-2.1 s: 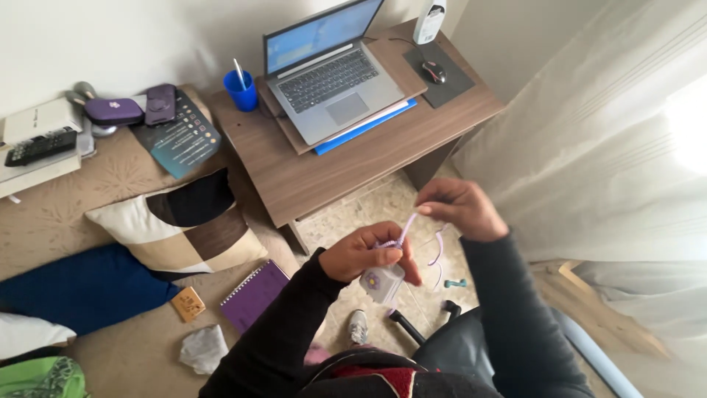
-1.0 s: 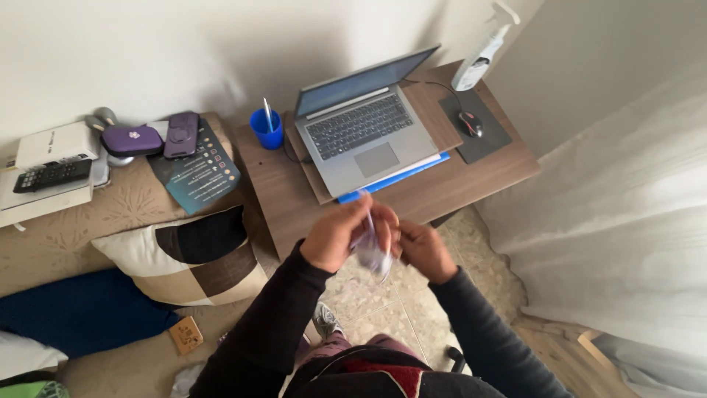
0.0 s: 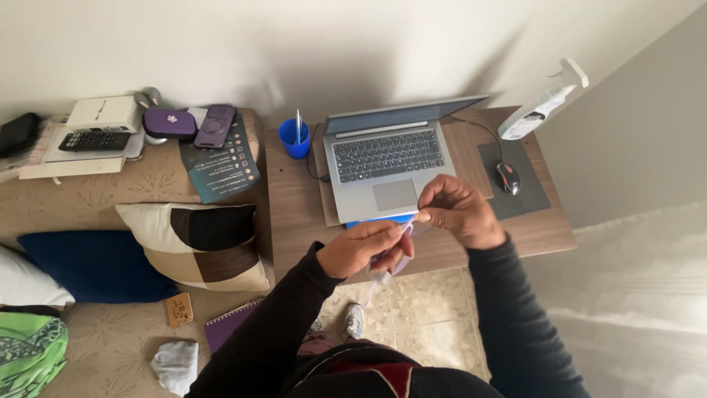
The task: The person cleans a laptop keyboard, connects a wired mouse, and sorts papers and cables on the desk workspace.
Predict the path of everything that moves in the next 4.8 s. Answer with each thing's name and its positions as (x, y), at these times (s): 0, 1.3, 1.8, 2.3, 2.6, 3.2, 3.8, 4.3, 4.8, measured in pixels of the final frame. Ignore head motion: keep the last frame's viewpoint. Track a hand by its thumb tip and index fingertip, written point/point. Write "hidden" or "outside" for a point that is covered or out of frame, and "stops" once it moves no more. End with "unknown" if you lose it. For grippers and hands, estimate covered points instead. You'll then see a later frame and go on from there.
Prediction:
lilac charging cable: (402, 232) (402, 212) (420, 216) (402, 201) (409, 193) (398, 195) (408, 207) (395, 185) (350, 148)
white charger plug: (393, 263) (403, 240) (394, 245) (404, 224) (402, 225) (398, 228) (372, 245) (368, 224) hidden
left hand: (397, 228)/(407, 256) (402, 204)/(419, 210) (421, 227)/(415, 233) (402, 183)/(422, 194) (416, 197)/(420, 206) (393, 173)/(415, 185) (402, 203)/(407, 223) (394, 182)/(395, 199) (351, 144)/(357, 165)
right hand: (422, 213)/(425, 203) (423, 202)/(406, 209) (439, 228)/(440, 226) (435, 199)/(406, 207) (406, 241)/(406, 239) (417, 188)/(410, 190) (432, 196)/(431, 186) (411, 196)/(405, 196) (429, 209)/(432, 218)

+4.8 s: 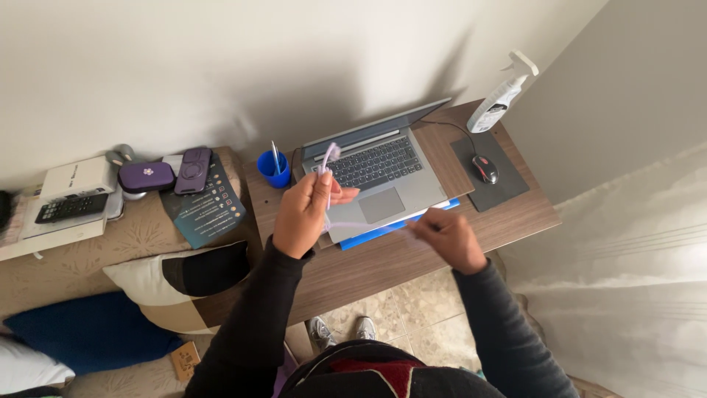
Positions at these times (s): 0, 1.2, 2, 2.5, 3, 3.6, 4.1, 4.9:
lilac charging cable: (327, 177) (331, 192) (332, 193) (319, 197) (305, 190) (266, 194) (247, 208) (288, 235)
white charger plug: hidden (342, 229) (343, 230) (345, 229) (345, 231) (332, 234) (319, 270) (323, 276)
left hand: (327, 176)/(336, 193) (327, 186)/(343, 191) (332, 192)/(345, 180) (337, 193)/(331, 182) (306, 177)/(307, 183) (254, 163)/(261, 171) (249, 186)/(251, 173) (287, 214)/(307, 229)
right hand: (415, 222)/(419, 230) (330, 250)/(337, 193) (328, 231)/(334, 206) (324, 236)/(338, 205) (335, 245)/(336, 215) (335, 249)/(334, 218) (319, 285)/(320, 257) (300, 214)/(302, 211)

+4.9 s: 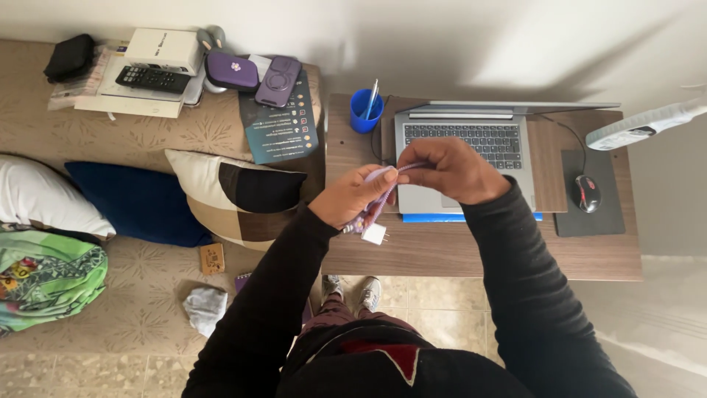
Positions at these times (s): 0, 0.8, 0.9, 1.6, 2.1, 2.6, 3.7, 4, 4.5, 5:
lilac charging cable: (378, 193) (379, 191) (380, 196) (320, 180) (237, 177) (214, 159) (181, 141) (182, 142) (254, 151) (333, 164)
purple zip case: (232, 71) (232, 71) (232, 71) (232, 71) (232, 71) (232, 71) (227, 71) (231, 66) (297, 130) (357, 137)
left hand: (387, 172)/(394, 192) (393, 201)/(405, 188) (402, 211)/(407, 181) (314, 155)/(322, 152) (231, 159)/(237, 154) (238, 153)/(246, 154) (175, 121)/(177, 121) (182, 118)/(181, 128) (260, 119)/(269, 121) (333, 131)/(337, 125)
right hand: (402, 178)/(403, 174) (409, 181)/(410, 175) (396, 183)/(398, 177) (342, 200)/(335, 202) (283, 196)/(283, 197) (224, 143)/(221, 139) (229, 87)/(213, 40) (219, 82)/(221, 50) (298, 100)/(280, 116) (367, 190)/(369, 182)

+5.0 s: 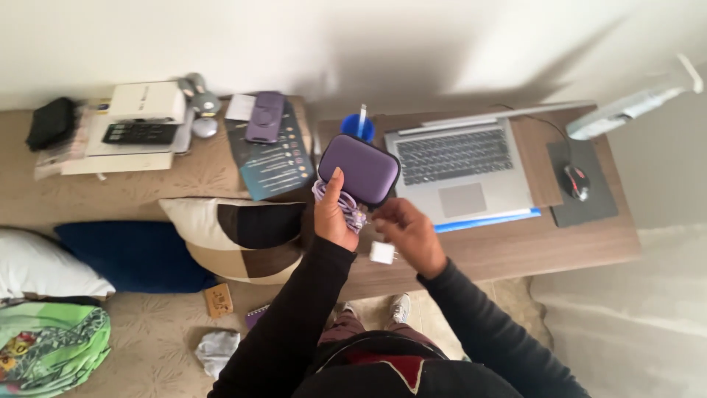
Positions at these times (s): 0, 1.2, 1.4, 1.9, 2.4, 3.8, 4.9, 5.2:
lilac charging cable: (342, 203) (492, 239) (499, 242) (506, 252) (486, 248) (474, 244) (471, 251) (441, 249)
purple zip case: (359, 169) (515, 230) (515, 224) (513, 214) (532, 229) (512, 253) (479, 251) (473, 248)
left hand: (338, 172)/(340, 164) (523, 228)/(511, 216) (524, 217)/(515, 201) (507, 203)/(523, 197) (503, 230)/(502, 229) (503, 256)/(489, 234) (485, 264)/(467, 233) (459, 245)/(444, 238)
right hand: (380, 222)/(380, 213) (527, 259)/(544, 223) (524, 267)/(527, 223) (539, 246)/(531, 239) (566, 258)/(570, 253) (543, 256)/(525, 229) (493, 252)/(490, 245) (492, 252)/(496, 251)

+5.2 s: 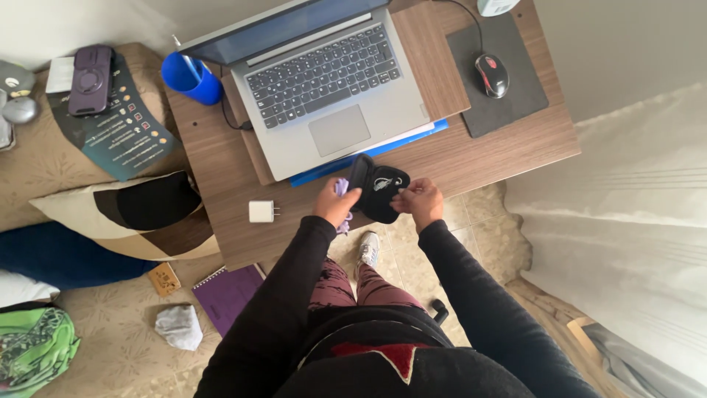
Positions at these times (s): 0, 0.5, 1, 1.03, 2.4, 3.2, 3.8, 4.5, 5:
lilac charging cable: (342, 199) (356, 191) (390, 195) (391, 196) (357, 202) (349, 202) (355, 195) (356, 187) (356, 198)
purple zip case: (378, 190) (365, 189) (360, 194) (360, 194) (376, 206) (370, 195) (373, 193) (380, 194) (376, 198)
left hand: (358, 191)/(347, 185) (372, 191)/(346, 184) (377, 164)/(375, 174) (381, 170)/(378, 175) (361, 187)/(349, 189) (348, 188)/(337, 187) (352, 194)/(339, 181) (364, 214)/(354, 188) (369, 211)/(362, 192)
right hand: (402, 189)/(408, 186) (374, 209)/(377, 193) (394, 195)/(398, 190) (394, 195)/(399, 190) (367, 200)/(375, 195) (359, 197)/(358, 192) (366, 202)/(366, 197) (362, 197)/(359, 194) (285, 223)/(276, 201)

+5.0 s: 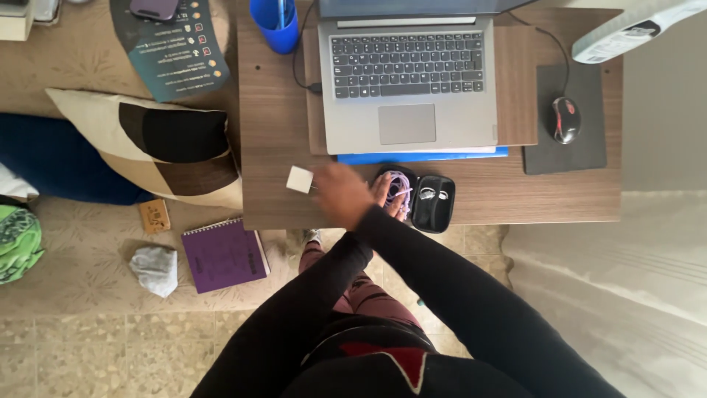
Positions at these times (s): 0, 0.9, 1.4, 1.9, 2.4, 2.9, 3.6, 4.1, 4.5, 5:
lilac charging cable: (395, 193) (414, 194) (403, 178) (403, 178) (396, 178) stops
white charger plug: (299, 179) (464, 205) (465, 205) (479, 207) (470, 208) (453, 207) (475, 203) (469, 207) (462, 209) hidden
purple zip case: (415, 200) (431, 206) (425, 196) stops
left hand: (403, 211)/(405, 189) (418, 216)/(432, 197) (425, 215)/(424, 185) (444, 219)/(432, 185) (422, 202)/(417, 198) (435, 214)/(425, 205) (434, 211)/(429, 207) (435, 213)/(429, 211) (437, 219)/(432, 211) (424, 221)/(434, 185)
right hand: (319, 198)/(317, 172) (450, 210)/(464, 202) (461, 203)/(452, 196) (481, 205)/(464, 195) (446, 219)/(462, 194) (458, 208)/(458, 202) (461, 214)/(473, 199) (455, 222)/(455, 212) (446, 219)/(452, 211) (431, 194)/(439, 192)

